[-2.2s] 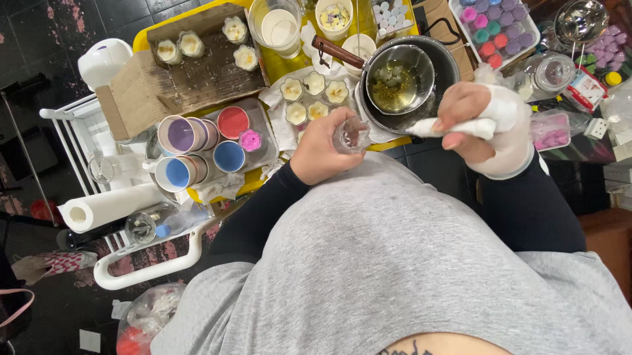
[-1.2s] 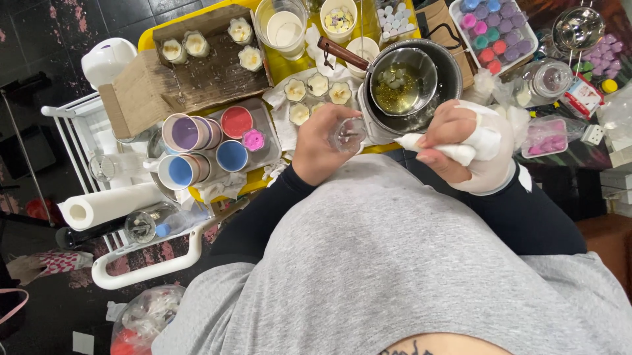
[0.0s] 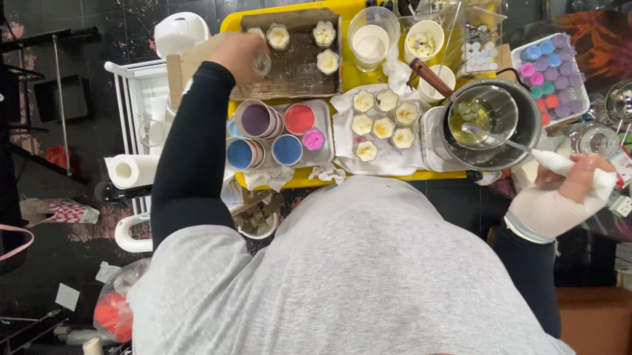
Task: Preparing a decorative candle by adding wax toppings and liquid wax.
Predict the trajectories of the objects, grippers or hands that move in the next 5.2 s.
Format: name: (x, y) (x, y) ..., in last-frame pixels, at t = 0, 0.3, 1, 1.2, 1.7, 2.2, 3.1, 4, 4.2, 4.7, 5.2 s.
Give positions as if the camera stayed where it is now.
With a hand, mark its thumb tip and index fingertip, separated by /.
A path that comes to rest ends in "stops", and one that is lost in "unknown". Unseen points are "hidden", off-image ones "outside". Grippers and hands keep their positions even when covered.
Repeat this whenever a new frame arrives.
empty clear flower-shaped glass: (260, 64) (260, 78) (278, 96) stops
flower-shaped glass with cream wax: (366, 151) (366, 151) (366, 151) (366, 151) (364, 153) (378, 161) (408, 160) (409, 161) stops
long metal spoon with white-wrapped handle: (537, 155) (538, 154) (542, 159) (563, 158) (565, 157) (552, 174) (491, 224) (473, 198) (477, 184) (487, 177) (504, 162)
left hand: (257, 76)/(260, 48) (250, 93)/(264, 72) (354, 130)/(354, 109) (369, 163)/(366, 140) (369, 169)/(366, 144) (394, 173)/(385, 129) (437, 164)/(435, 143) (435, 172)/(435, 146) (434, 173)/(435, 146) (437, 173)/(441, 149) (437, 175)/(439, 150)
right hand: (587, 168)/(582, 165) (592, 165)/(584, 165) (598, 166)/(581, 169) (625, 167)/(606, 170) (625, 161)/(605, 168) outside/(606, 185) (490, 256)/(524, 247) (482, 206)/(499, 208) (526, 173)/(517, 182) (543, 154)/(528, 167) (568, 133)/(549, 150)

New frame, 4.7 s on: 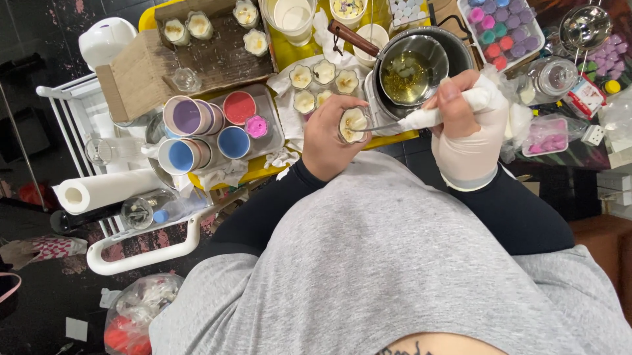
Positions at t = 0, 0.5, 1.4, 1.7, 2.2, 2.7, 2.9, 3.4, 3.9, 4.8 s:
flower-shaped glass with cream wax: (354, 125) (353, 127) (339, 117) (338, 118) (336, 117) (339, 117) (337, 117) (336, 115) (343, 109) (382, 105)
long metal spoon with white-wrapped handle: (407, 122) (421, 104) (435, 102) (442, 94) (452, 88) (447, 79) (445, 77) (451, 77) (446, 88) (456, 134)
left hand: (369, 131)/(363, 105) (369, 132)/(362, 107) (356, 120)/(344, 99) (355, 120)/(342, 100) (355, 122)/(342, 100) (360, 123)/(337, 100) (358, 122)/(335, 100) (358, 121)/(329, 98) (362, 124)/(337, 90) (395, 115)/(389, 84)
right hand: (449, 87)/(442, 105) (468, 62)/(458, 83) (438, 120)/(446, 106) (447, 101)/(458, 99) (470, 91)/(477, 96) (466, 63)/(472, 65) (463, 60)/(469, 60) (469, 63)/(478, 62) (468, 84)/(474, 85) (484, 156)/(507, 144)

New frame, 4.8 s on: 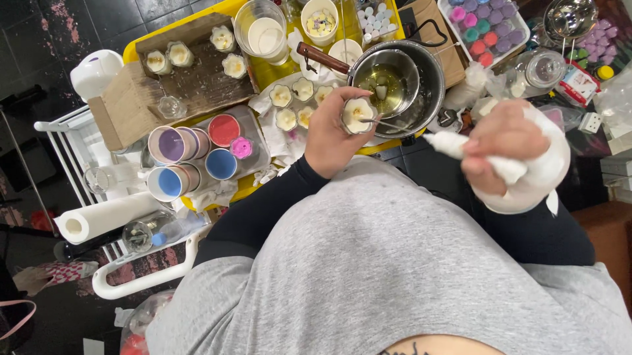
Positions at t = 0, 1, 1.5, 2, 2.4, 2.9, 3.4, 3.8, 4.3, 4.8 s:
flower-shaped glass with cream wax: (358, 115) (357, 127) (345, 117) (344, 111) (330, 126) (314, 129) (313, 132) (313, 133) (313, 133) (326, 120)
long metal spoon with white-wrapped handle: (431, 139) (386, 154) (396, 128) (424, 108) (431, 103) (418, 100) (408, 105) (413, 98) (420, 96) (446, 80)
left hand: (376, 122)/(366, 93) (371, 134)/(364, 108) (362, 123)/(351, 96) (356, 118)/(346, 90) (352, 125)/(338, 104) (338, 124)/(322, 106) (339, 127)/(321, 110) (337, 129)/(322, 112) (337, 128)/(320, 111) (348, 126)/(319, 102)
right hand: (460, 159)/(481, 146) (385, 167)/(404, 165) (425, 112)/(429, 124) (479, 86)/(476, 92) (447, 106)/(454, 107) (423, 111)/(433, 107) (417, 123)/(422, 115) (421, 115)/(427, 109) (428, 106)/(440, 106) (478, 68)/(482, 75)

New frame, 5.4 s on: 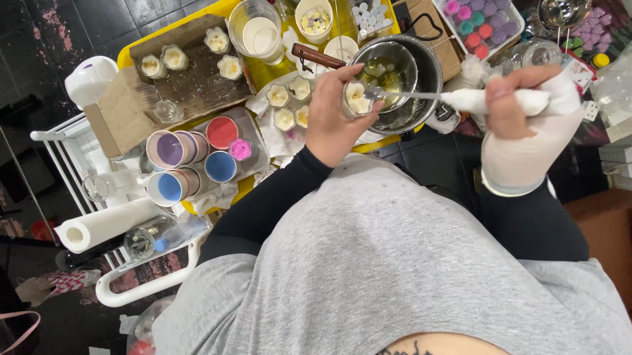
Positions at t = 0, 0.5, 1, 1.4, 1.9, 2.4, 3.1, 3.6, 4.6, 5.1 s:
flower-shaped glass with cream wax: (357, 99) (359, 99) (357, 105) (356, 111) (359, 120) (355, 124) (358, 126) (356, 121) (328, 123) (326, 123)
long metal spoon with white-wrapped handle: (446, 98) (416, 119) (404, 135) (392, 139) (393, 129) (390, 128) (405, 116) (425, 91) (412, 105) (416, 100)
left hand: (378, 105)/(354, 66) (376, 113)/(354, 76) (372, 116)/(348, 84) (371, 120)/(349, 91) (375, 129)/(355, 100) (368, 131)/(356, 104) (370, 138)/(365, 108) (368, 134)/(359, 103) (340, 137)/(321, 83) (340, 135)/(317, 81)
right hand: (500, 83)/(510, 88) (441, 124)/(456, 131) (413, 154)/(429, 154) (400, 156)/(416, 157) (395, 133)/(404, 138) (399, 126)/(400, 130) (425, 96)/(422, 111) (461, 56)/(452, 73) (404, 130)/(411, 114) (413, 113)/(421, 102)

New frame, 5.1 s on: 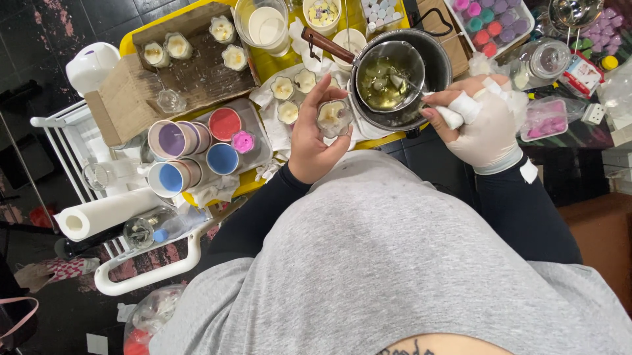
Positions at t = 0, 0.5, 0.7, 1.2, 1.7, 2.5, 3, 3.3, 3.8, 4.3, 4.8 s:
flower-shaped glass with cream wax: (334, 118) (333, 119) (333, 118) (331, 119) (330, 119) (351, 101) (349, 93) (358, 97) (362, 109) (362, 119) (359, 124)
long metal spoon with white-wrapped handle: (427, 98) (426, 92) (423, 94) (409, 108) (435, 81) (460, 74) (453, 77) (479, 73) (443, 133) (425, 143) (400, 151)
left hand: (347, 131)/(327, 75) (347, 135)/(326, 76) (346, 133)/(324, 75) (345, 132)/(323, 74) (343, 131)/(321, 75) (376, 108)/(360, 80) (368, 109)/(351, 70) (381, 108)/(364, 74) (383, 121)/(369, 89) (376, 134)/(374, 102) (367, 139)/(373, 110)
right hand: (423, 111)/(431, 100) (421, 102)/(430, 99) (420, 115)/(427, 104) (417, 134)/(411, 123) (451, 79)/(454, 78) (491, 58)/(493, 65) (479, 64)/(480, 67) (534, 66)/(533, 65) (462, 164)/(482, 143) (438, 182)/(455, 157) (413, 189)/(416, 170)

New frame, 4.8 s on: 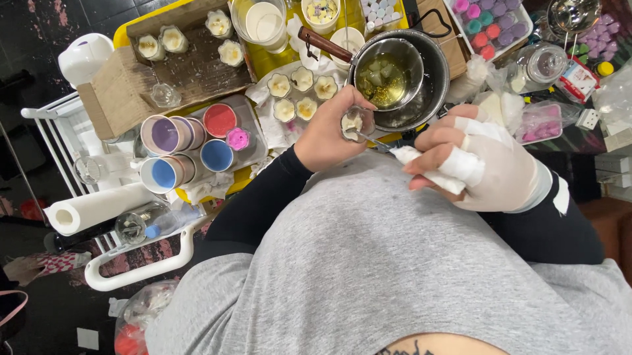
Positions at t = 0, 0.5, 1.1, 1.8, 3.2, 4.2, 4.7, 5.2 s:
flower-shaped glass with cream wax: (357, 124) (354, 130) (359, 128) (344, 132) (331, 117) stops
long metal spoon with white-wrapped handle: (397, 152) (398, 130) (420, 99) (424, 92) (419, 78) (420, 78) (419, 74) (422, 71)
left hand: (364, 139)/(371, 110) (361, 146)/(364, 118) (363, 147)/(367, 117) (361, 144)/(356, 118) (347, 131)/(338, 93) (345, 131)/(333, 91) stops
right hand: (409, 189)/(414, 171) (418, 156)/(418, 134) (460, 82)/(451, 86) (428, 107)/(437, 100) (433, 64)/(439, 65) (431, 63)/(438, 64) (431, 65)/(437, 62) (441, 63)/(446, 63)

